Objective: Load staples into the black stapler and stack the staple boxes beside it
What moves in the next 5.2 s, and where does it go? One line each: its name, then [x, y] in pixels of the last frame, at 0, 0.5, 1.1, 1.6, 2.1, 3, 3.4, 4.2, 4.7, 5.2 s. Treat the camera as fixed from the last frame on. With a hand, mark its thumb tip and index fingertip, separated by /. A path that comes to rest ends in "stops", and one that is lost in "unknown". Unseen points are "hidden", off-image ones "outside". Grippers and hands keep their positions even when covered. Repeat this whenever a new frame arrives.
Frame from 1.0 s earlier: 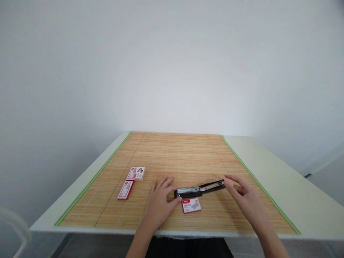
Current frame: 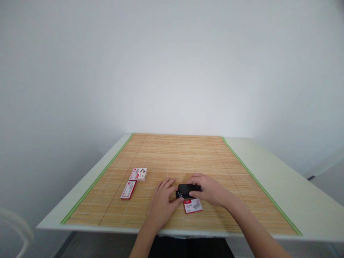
black stapler: [189, 191] [205, 184] [197, 191] [192, 193] stops
staple box with red end band: [193, 206] [194, 208] [180, 200] [186, 200] [187, 205] stops
red and white staple box: [134, 174] [134, 174] [134, 174] [134, 174] [134, 175] [185, 199] [187, 199] [188, 203] stops
red and white staple box: [128, 189] [128, 189] [128, 189] [128, 189] [128, 189] [128, 189] [128, 189] [172, 195] [186, 197] [186, 198]
left hand: [181, 199]/[182, 189] [195, 220]/[201, 196] [184, 213]/[180, 194] [191, 217]/[188, 193] [140, 179]/[135, 166] [188, 214]/[188, 189] [190, 215]/[192, 183] [177, 205]/[171, 186] [197, 217]/[191, 190] [143, 170]/[143, 171]
right hand: [192, 193]/[188, 189] [206, 188]/[206, 187] [204, 209]/[200, 194] [197, 211]/[195, 196] [197, 213]/[197, 190] [197, 213]/[195, 195] [197, 212]/[196, 195] [196, 212]/[196, 195] [196, 212]/[195, 195] [195, 211]/[194, 191]

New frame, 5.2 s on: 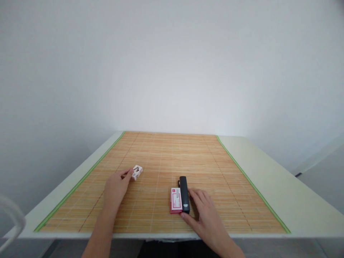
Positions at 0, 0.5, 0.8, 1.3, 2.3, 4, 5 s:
black stapler: [184, 194] [184, 194] [184, 194] [184, 194] [184, 195] [225, 186] [229, 185]
staple box with red end band: [175, 212] [175, 212] hidden hidden [176, 215] hidden [224, 199]
red and white staple box: [175, 209] [175, 209] hidden hidden [176, 212] hidden [222, 195]
red and white staple box: [176, 199] [176, 199] [176, 199] [176, 200] [176, 199] hidden [224, 189]
small white printed box: [136, 172] [175, 181] [175, 182] [175, 181] [174, 182] hidden [216, 175]
left hand: [132, 170]/[132, 170] [173, 180]/[173, 180] [171, 179]/[173, 183] [177, 214]/[176, 190] [175, 215]/[171, 185] unknown
right hand: [185, 212]/[185, 191] [183, 214]/[185, 202] [183, 213]/[184, 201] [184, 214]/[184, 189] [185, 215]/[185, 192] [227, 204]/[224, 189] [233, 202]/[231, 186]

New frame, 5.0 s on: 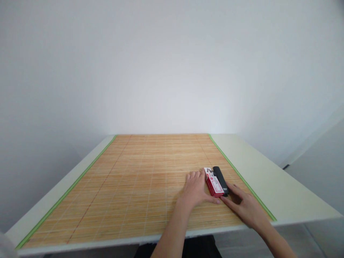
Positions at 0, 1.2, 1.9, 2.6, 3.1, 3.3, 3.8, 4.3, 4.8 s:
left hand: [224, 204]/[208, 170] [226, 203]/[208, 173] [216, 205]/[215, 196] [164, 196]/[161, 180] [169, 196]/[160, 179] stops
right hand: [225, 197]/[223, 182] [225, 196]/[223, 181] [224, 197]/[224, 179] [172, 202]/[173, 183] [175, 196]/[180, 180] stops

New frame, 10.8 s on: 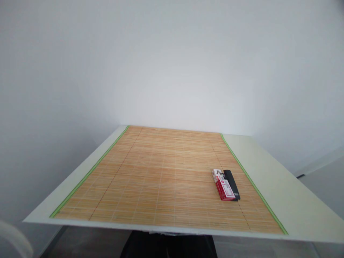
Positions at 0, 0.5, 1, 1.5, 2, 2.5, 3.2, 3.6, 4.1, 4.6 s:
black stapler: [232, 184] [232, 184] [210, 185] [199, 184] [210, 183] [209, 182] [209, 183] [183, 184] [184, 185] [194, 185]
staple box with red end band: [225, 198] [225, 198] [225, 198] [225, 198] [225, 198] [225, 198] [177, 188] [183, 205] stops
red and white staple box: [223, 193] [223, 193] [204, 195] [183, 198] [166, 180] [160, 173] stops
red and white staple box: [227, 188] [227, 188] [204, 186] [183, 188] [165, 177] [147, 187] stops
small white printed box: [217, 174] [217, 174] [201, 174] [183, 175] [187, 163] stops

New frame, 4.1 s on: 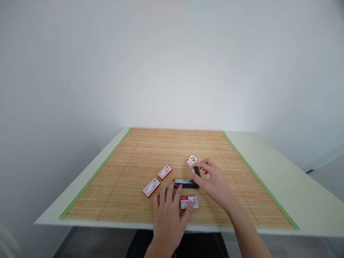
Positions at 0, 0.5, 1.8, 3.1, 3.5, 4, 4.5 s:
black stapler: [189, 182] [198, 182] stops
staple box with red end band: [189, 203] [189, 203] [190, 204] [184, 204] [178, 204] [178, 205] [188, 203]
strip of silver staples: [182, 181] [182, 181] [182, 181] [181, 185] [180, 193] [178, 205] [179, 204]
left hand: [187, 202]/[184, 185] [186, 208]/[180, 187] [179, 213]/[175, 187] [179, 214]/[179, 191] [176, 212]/[175, 200] stops
right hand: [194, 174]/[193, 171] [224, 188]/[225, 181] [201, 201]/[199, 191] [180, 184]/[179, 185] [181, 207]/[178, 207] [183, 205]/[180, 209] [196, 210]/[192, 198]

